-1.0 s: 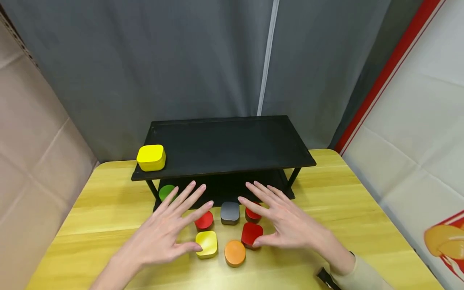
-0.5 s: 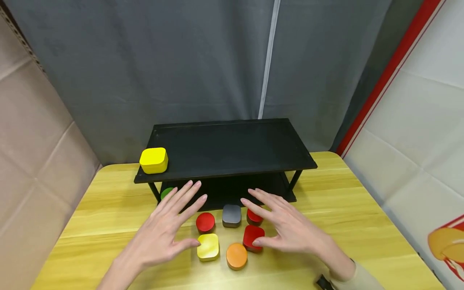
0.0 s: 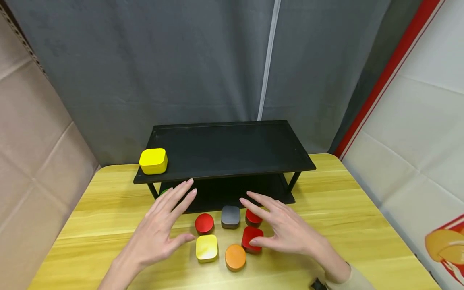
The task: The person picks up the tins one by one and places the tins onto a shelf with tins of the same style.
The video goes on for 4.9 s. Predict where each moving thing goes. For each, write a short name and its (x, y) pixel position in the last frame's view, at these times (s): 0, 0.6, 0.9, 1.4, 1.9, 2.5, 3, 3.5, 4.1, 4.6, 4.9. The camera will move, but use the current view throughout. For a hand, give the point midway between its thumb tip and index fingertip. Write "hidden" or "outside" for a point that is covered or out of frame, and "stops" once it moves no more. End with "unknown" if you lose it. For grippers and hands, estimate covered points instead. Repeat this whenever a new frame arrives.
left hand: (194, 214) (181, 204) (176, 201) (164, 193) (149, 187) (136, 182) (130, 180) (130, 178) (127, 176) stops
right hand: (246, 223) (245, 224) (245, 225) (246, 227) (246, 230) (245, 234) (245, 236) (245, 240) stops

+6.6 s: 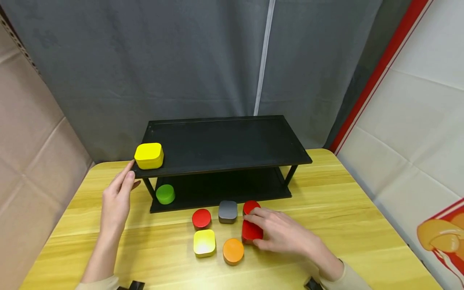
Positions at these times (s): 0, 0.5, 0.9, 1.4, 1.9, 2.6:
red square tin: (252, 230) (253, 226) (253, 223) (254, 215) (248, 204) (230, 179)
right hand: (249, 232) (250, 228) (250, 225) (251, 217) (245, 205) (226, 180)

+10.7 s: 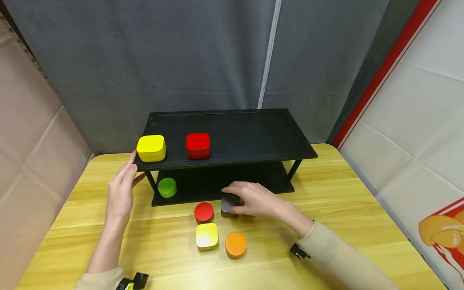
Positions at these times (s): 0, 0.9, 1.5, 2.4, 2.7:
gray square tin: (231, 205) (231, 206) (232, 206) (233, 203) (235, 197)

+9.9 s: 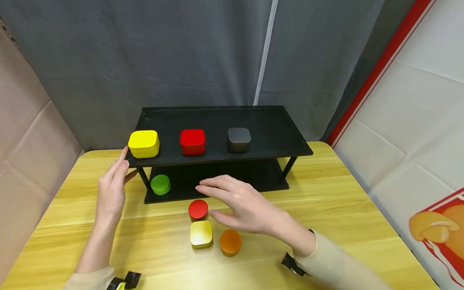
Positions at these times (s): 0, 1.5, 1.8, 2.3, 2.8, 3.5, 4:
pale yellow square tin: (202, 234) (201, 235) (201, 235) (201, 235) (200, 236) (201, 234) (209, 228)
right hand: (201, 203) (192, 236) (192, 237) (193, 237) (193, 237) (194, 234) (203, 229)

